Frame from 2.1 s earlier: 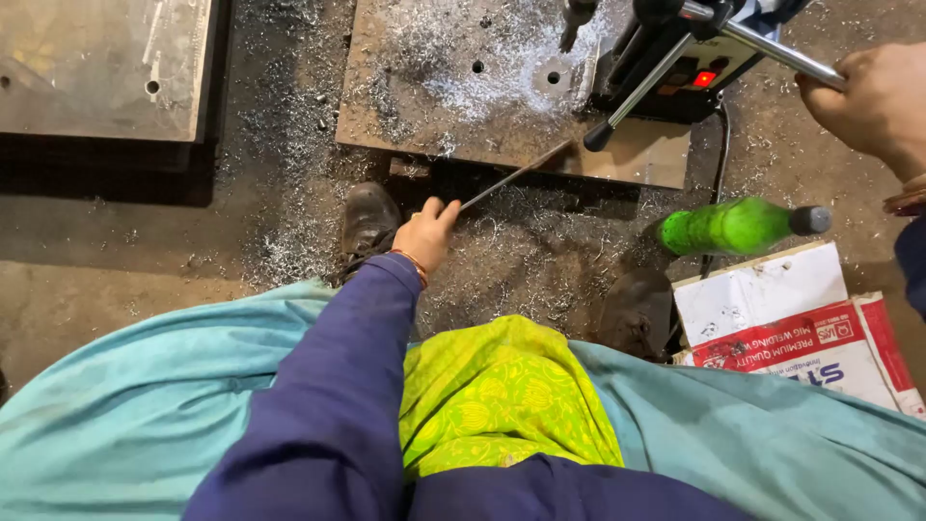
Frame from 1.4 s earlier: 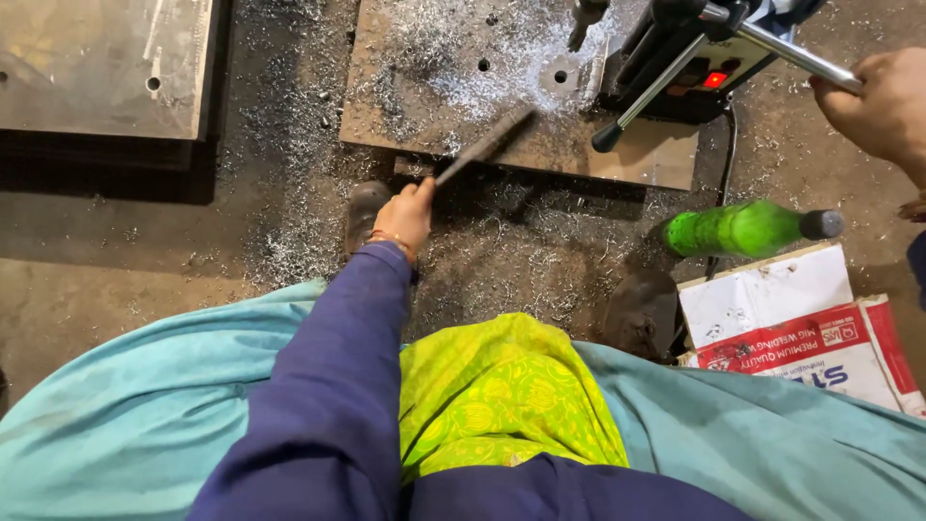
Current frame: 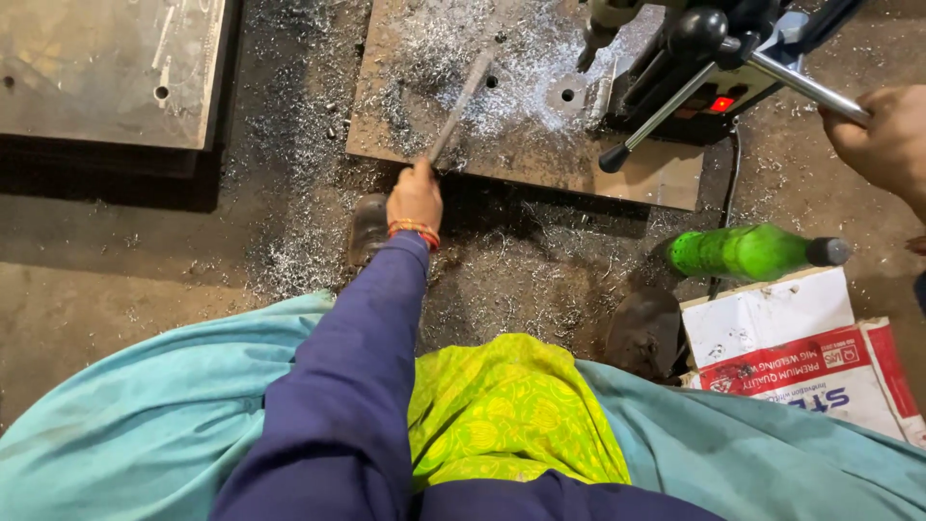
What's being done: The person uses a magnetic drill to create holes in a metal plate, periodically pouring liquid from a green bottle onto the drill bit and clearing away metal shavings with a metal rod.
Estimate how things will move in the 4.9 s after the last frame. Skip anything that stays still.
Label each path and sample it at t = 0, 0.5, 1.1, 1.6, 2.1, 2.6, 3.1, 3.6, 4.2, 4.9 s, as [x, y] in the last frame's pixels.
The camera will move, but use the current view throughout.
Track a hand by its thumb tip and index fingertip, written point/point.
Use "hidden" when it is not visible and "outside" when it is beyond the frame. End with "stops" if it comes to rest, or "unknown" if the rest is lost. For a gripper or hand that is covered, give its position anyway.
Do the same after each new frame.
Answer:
flat metal rod: [457, 111] outside stops
left hand: [431, 174]/[426, 163] [562, 189]/[564, 190] [686, 173]/[712, 132] [700, 190]/[723, 143] [682, 174]/[703, 129] [693, 207]/[705, 171] [697, 224]/[727, 201] [697, 223]/[733, 206] [692, 253]/[723, 243] [689, 267]/[715, 260]
right hand: [821, 110]/[848, 137] [818, 117]/[862, 128] [782, 110]/[808, 129] unknown

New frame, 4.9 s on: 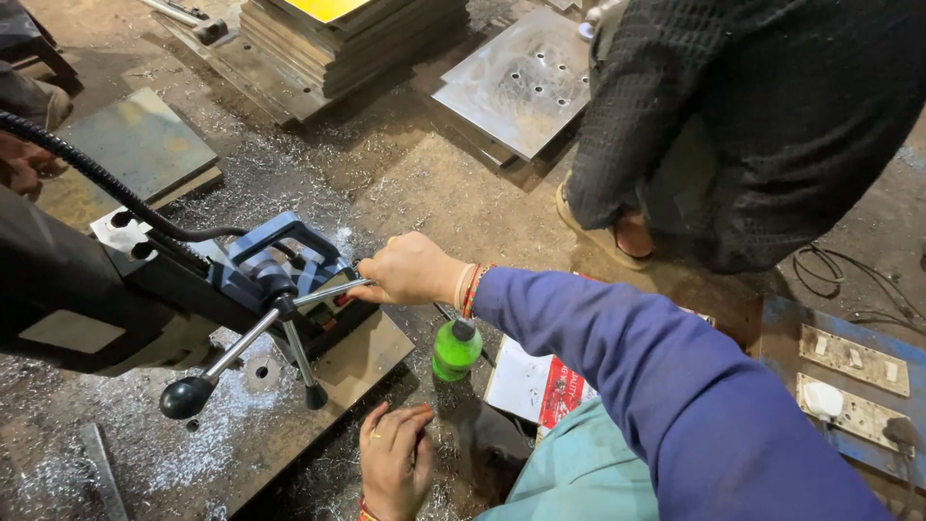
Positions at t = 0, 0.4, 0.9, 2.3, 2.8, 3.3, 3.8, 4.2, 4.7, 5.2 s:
left hand: [421, 433]/[426, 414] [425, 434]/[429, 413] [427, 436]/[431, 414] [443, 455]/[443, 418] [327, 441]/[317, 416] outside outside outside outside outside

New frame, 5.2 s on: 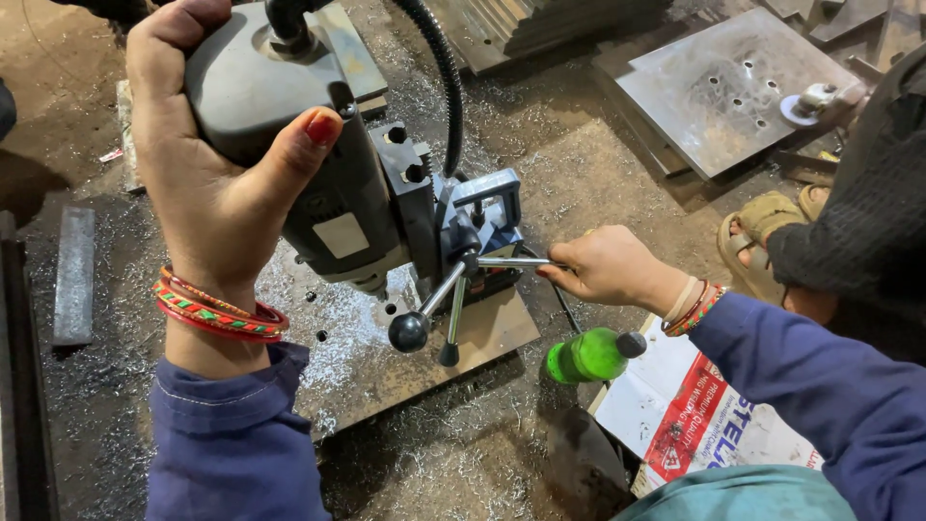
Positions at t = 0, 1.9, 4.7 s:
magnetic drill with three-spoke feed handle: [388, 198] [425, 221] [428, 225]
right hand: [544, 273]/[565, 268] [545, 252]/[573, 238] [542, 238]/[583, 238]

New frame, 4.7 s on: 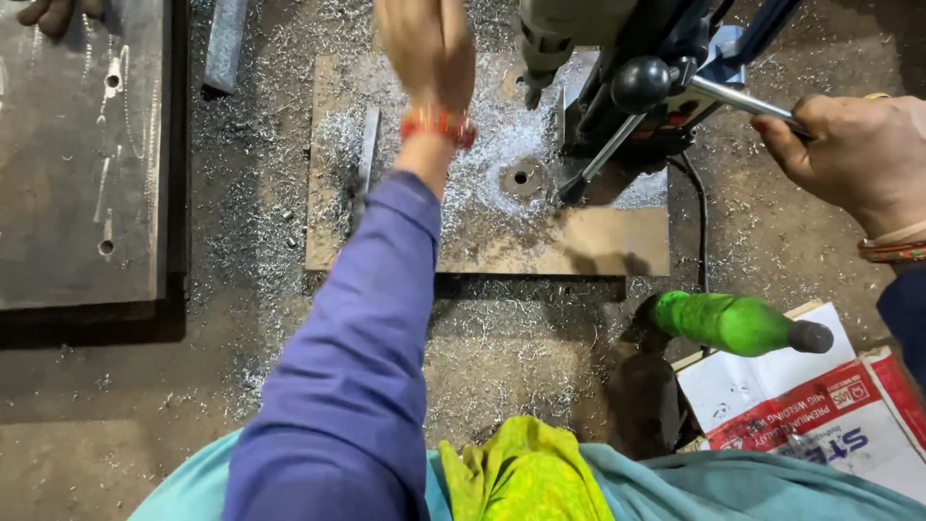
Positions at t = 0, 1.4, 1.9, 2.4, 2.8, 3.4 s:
left hand: [439, 13]/outside [483, 127]/[506, 74] [491, 124]/[511, 75] [507, 139]/[529, 131] [506, 143]/[527, 122] [482, 140]/[506, 107]
right hand: [766, 128]/[818, 148] [749, 121]/[798, 140] stops

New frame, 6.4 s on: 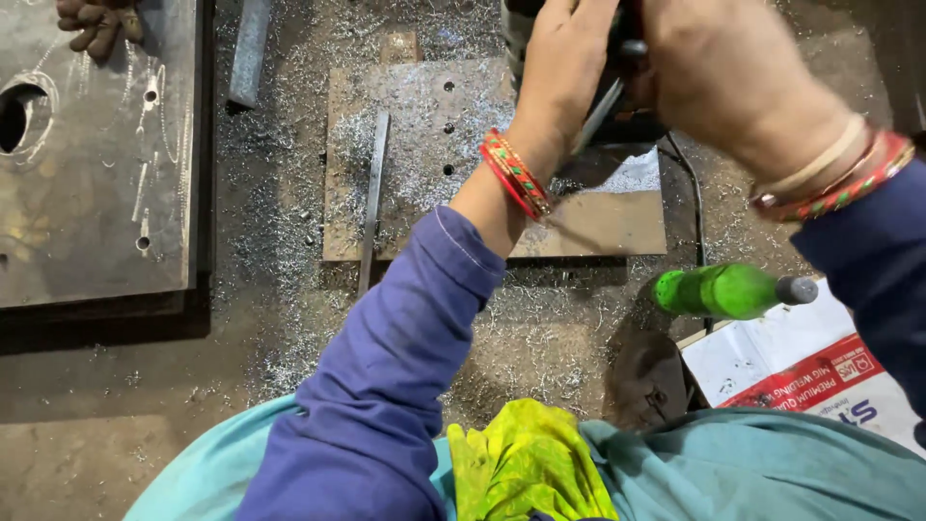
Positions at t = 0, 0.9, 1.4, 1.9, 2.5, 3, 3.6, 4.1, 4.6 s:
magnetic drill with three-spoke feed handle: [619, 65] [617, 47] [604, 54] [609, 52] [603, 54] [614, 51] [611, 54] [612, 48] [615, 46]
right hand: [647, 60]/[658, 20] [710, 117]/[743, 130] [722, 112]/[770, 125] [728, 94]/[791, 109] [724, 96]/[783, 111] [708, 112]/[739, 125] [722, 97]/[773, 110] [728, 88]/[785, 95] [740, 89]/[780, 84]

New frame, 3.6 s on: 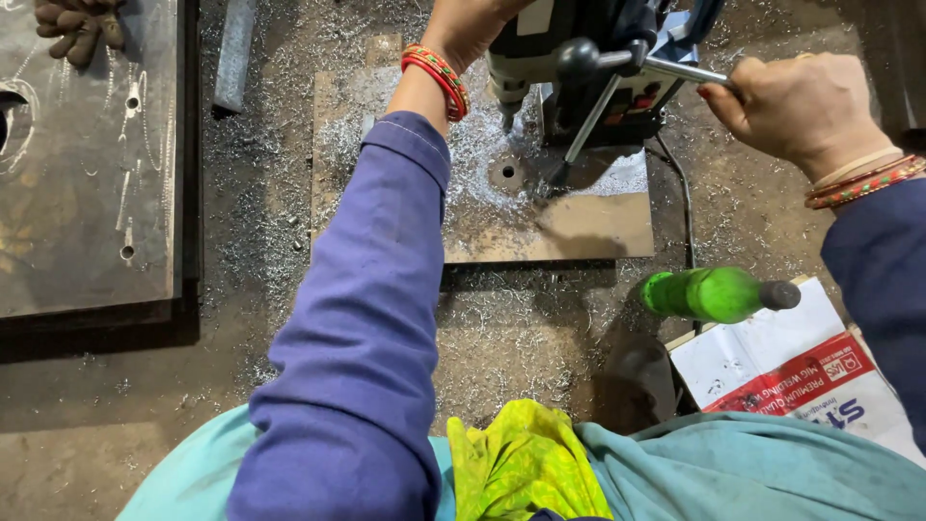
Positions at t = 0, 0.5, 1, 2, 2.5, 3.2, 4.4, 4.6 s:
magnetic drill with three-spoke feed handle: [596, 55] [597, 48] [600, 46] [602, 16] outside [609, 15] [606, 36] [605, 42]
right hand: [708, 93]/[759, 104] [714, 84]/[771, 90] [726, 85]/[765, 78] [747, 64]/[749, 51] [703, 123]/[721, 39] [679, 102]/[672, 29] [634, 122]/[672, 60] [675, 120]/[696, 108]

